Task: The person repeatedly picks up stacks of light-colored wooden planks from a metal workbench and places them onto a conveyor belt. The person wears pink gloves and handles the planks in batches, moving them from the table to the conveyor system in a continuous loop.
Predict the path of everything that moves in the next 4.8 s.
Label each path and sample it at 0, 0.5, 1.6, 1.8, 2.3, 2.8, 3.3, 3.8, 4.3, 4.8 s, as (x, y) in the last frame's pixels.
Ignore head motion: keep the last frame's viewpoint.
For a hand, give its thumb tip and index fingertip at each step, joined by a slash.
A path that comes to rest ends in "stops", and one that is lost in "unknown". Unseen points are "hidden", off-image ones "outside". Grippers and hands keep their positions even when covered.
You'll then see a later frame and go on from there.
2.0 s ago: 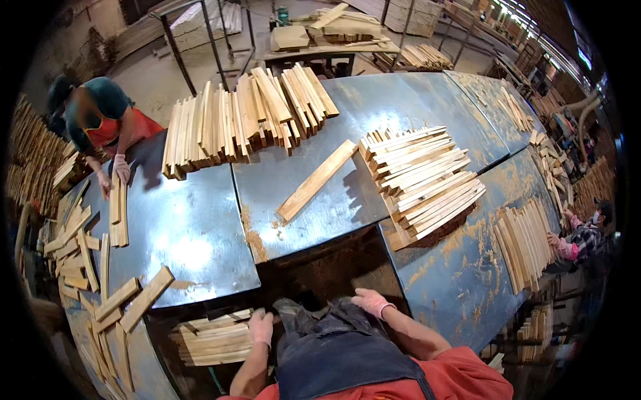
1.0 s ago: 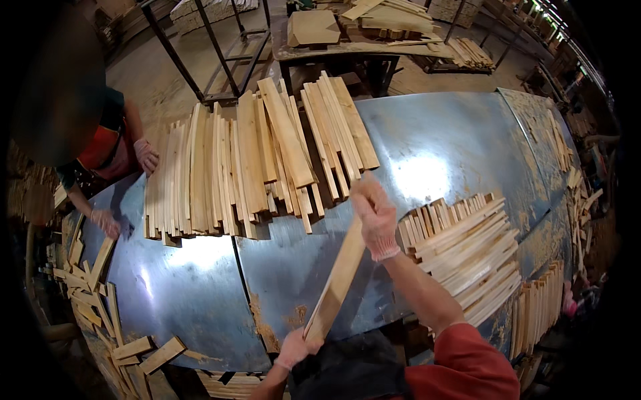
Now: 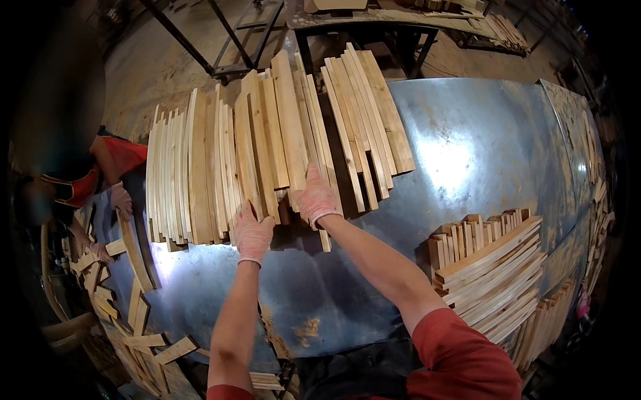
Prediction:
pale flat wooden plank: (290, 125) (265, 145) (303, 175) (308, 179) hidden hidden hidden hidden hidden hidden
small bundle of long planks: hidden hidden (319, 160) (318, 165) (310, 165) (311, 180) (313, 170) (483, 204) (497, 312) (517, 260)
left hand: (268, 219)/(244, 202) (258, 222)/(249, 205) (319, 261)/(311, 247) (299, 247)/(290, 233) (206, 214)/(203, 212) (318, 241)/(309, 245) (315, 210)/(300, 199) (453, 233)/(455, 189) (471, 305)/(498, 290) (418, 272)/(418, 237)
right hand: (295, 192)/(313, 164) (267, 204)/(277, 185) (329, 237)/(339, 219) (316, 230)/(340, 199) (313, 228)/(333, 200) (327, 236)/(341, 213) (327, 258)/(335, 235) (360, 311)/(357, 295) (488, 323)/(511, 299) (508, 304)/(531, 288)

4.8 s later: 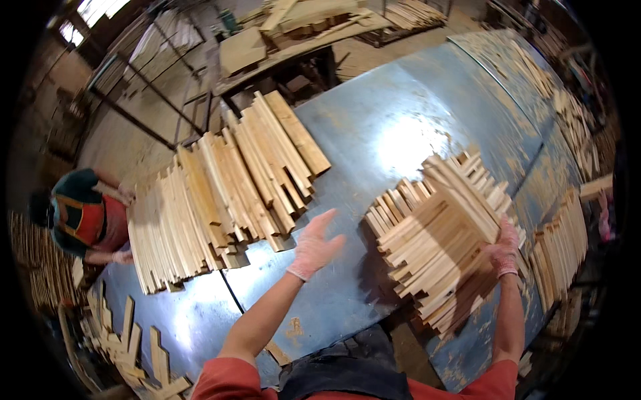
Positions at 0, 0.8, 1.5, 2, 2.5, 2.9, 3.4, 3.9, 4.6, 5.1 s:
small bundle of long planks: (468, 200) (487, 191) stops
pale plank with dark knot: hidden hidden (263, 163) (263, 175) (263, 179) (234, 187) (157, 247) (141, 246) (141, 246) hidden
left hand: (345, 240)/(334, 212) (247, 275)/(240, 275) (303, 266)/(299, 260) (307, 302)/(302, 296) (313, 300)/(309, 295) (269, 248)/(276, 245) (190, 294)/(190, 288) (201, 279)/(194, 276) (234, 267)/(225, 268) (243, 258)/(213, 243)
right hand: (485, 245)/(503, 218) (338, 169)/(350, 156) (274, 207)/(268, 189) (274, 198)/(266, 184) (270, 191)/(273, 170) (287, 222)/(288, 191) (314, 181)/(321, 170) (323, 161)/(331, 160) (299, 165)/(301, 162) (288, 149)/(302, 148)

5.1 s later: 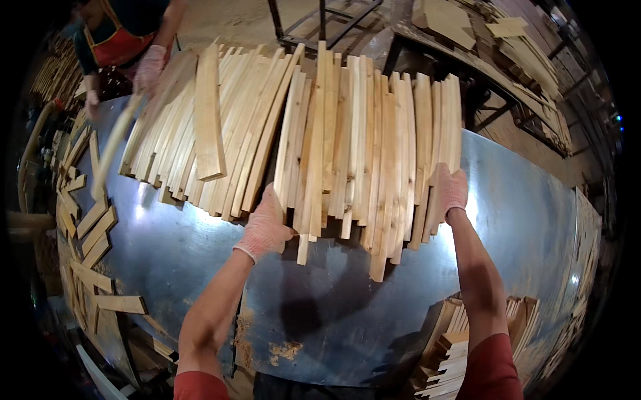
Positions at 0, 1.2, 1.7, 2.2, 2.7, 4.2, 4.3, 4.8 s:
large batch of wooden planks: (366, 160) (320, 335) (319, 330) stops
wide plank with black knot hole: hidden hidden hidden hidden hidden (377, 308) (379, 307) (451, 361)
few yellowish wooden planks: (320, 135) (320, 135) (293, 295) (262, 313) (251, 313) (262, 318) (259, 320) (282, 324)
left hand: (293, 236)/(266, 184) (239, 374)/(229, 340) (236, 365)/(225, 344) (257, 361)/(251, 344) (262, 359)/(253, 342) (265, 359)/(244, 340) (266, 359)/(246, 341) (281, 364)/(267, 346)
right hand: (444, 165)/(450, 174) (358, 359)/(393, 348) (253, 350)/(294, 332) (254, 373)/(270, 359) (330, 386)/(340, 369) (397, 257)/(411, 246) (402, 255)/(416, 243) (453, 367)/(496, 333)

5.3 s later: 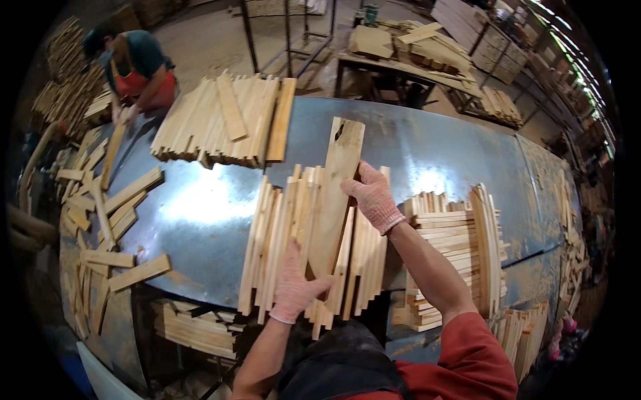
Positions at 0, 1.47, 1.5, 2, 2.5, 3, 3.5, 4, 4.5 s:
wide plank with black knot hole: (335, 195) (213, 130) (213, 130) (213, 130) hidden hidden hidden hidden hidden
orange-toned wooden plank: hidden (274, 250) (274, 249) (271, 245) (315, 249) (473, 246) (476, 239) (473, 250) (473, 250)
few yellowish wooden planks: (297, 225) (297, 225) (297, 225) (297, 225) (300, 230) (302, 236) (290, 237) (189, 334) (193, 354)
left hand: (327, 275)/(288, 242) (276, 323)/(269, 318) (277, 322)/(269, 317) (256, 327)/(261, 319) (280, 321)/(282, 323) (299, 275)/(274, 252) (298, 267)/(283, 260) (217, 339)/(214, 338) (206, 359)/(205, 360)
right hand: (342, 182)/(340, 168) (281, 196)/(285, 190) (280, 195)/(284, 189) (287, 193)/(300, 173) (333, 216)/(338, 204) (469, 263)/(474, 255) (476, 265)/(489, 248) (369, 268)/(369, 251) (335, 338)/(337, 328)

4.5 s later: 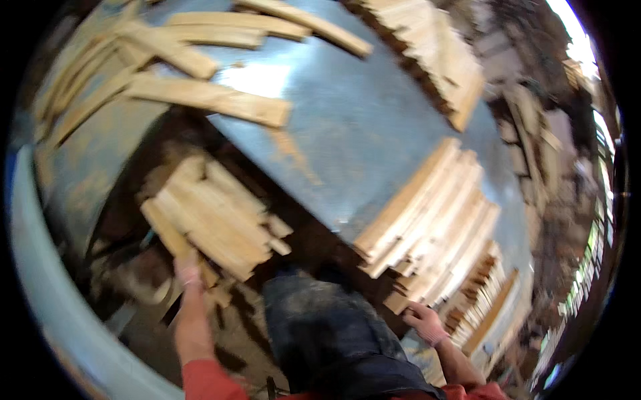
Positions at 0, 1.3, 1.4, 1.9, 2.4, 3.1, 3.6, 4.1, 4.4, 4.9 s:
large batch of wooden planks: (431, 225) (437, 220) (440, 219) (437, 226) (424, 228) outside outside (104, 398) (90, 375) hidden
left hand: (190, 257)/(183, 254) (407, 183)/(392, 164) (416, 190)/(403, 170) (414, 205)/(399, 188) (403, 241)/(384, 211) outside outside unknown
right hand: (404, 316)/(405, 307) (456, 253)/(457, 250) (456, 253)/(455, 251) (458, 258)/(449, 250) (457, 246)/(455, 249) outside/(289, 392) (135, 387)/(129, 375) (92, 358)/(88, 350) (79, 360)/(84, 362) unknown

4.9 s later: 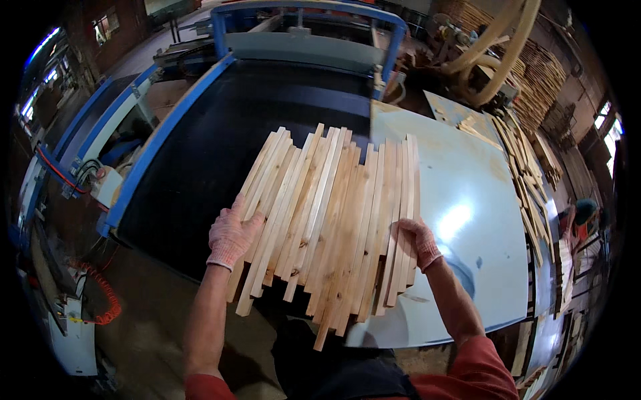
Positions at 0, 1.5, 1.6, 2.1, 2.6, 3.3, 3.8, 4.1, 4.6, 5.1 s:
large batch of wooden planks: (329, 225) (221, 174) (241, 170) hidden hidden hidden hidden hidden hidden hidden
left hand: (261, 216)/(235, 195) (230, 195)/(236, 182) (285, 227)/(294, 218) (386, 330)/(383, 326) (419, 332)/(412, 333) (476, 330)/(473, 329) (489, 323)/(484, 321) (522, 319)/(519, 320) (547, 299)/(545, 296) (547, 296)/(544, 291)
right hand: (403, 221)/(400, 220) (262, 324)/(271, 327) (305, 336)/(309, 343) (391, 390)/(383, 392) outside (468, 380)/(468, 381) (515, 360)/(512, 362) (525, 349)/(524, 351) (540, 344)/(537, 349) (540, 346)/(538, 350)

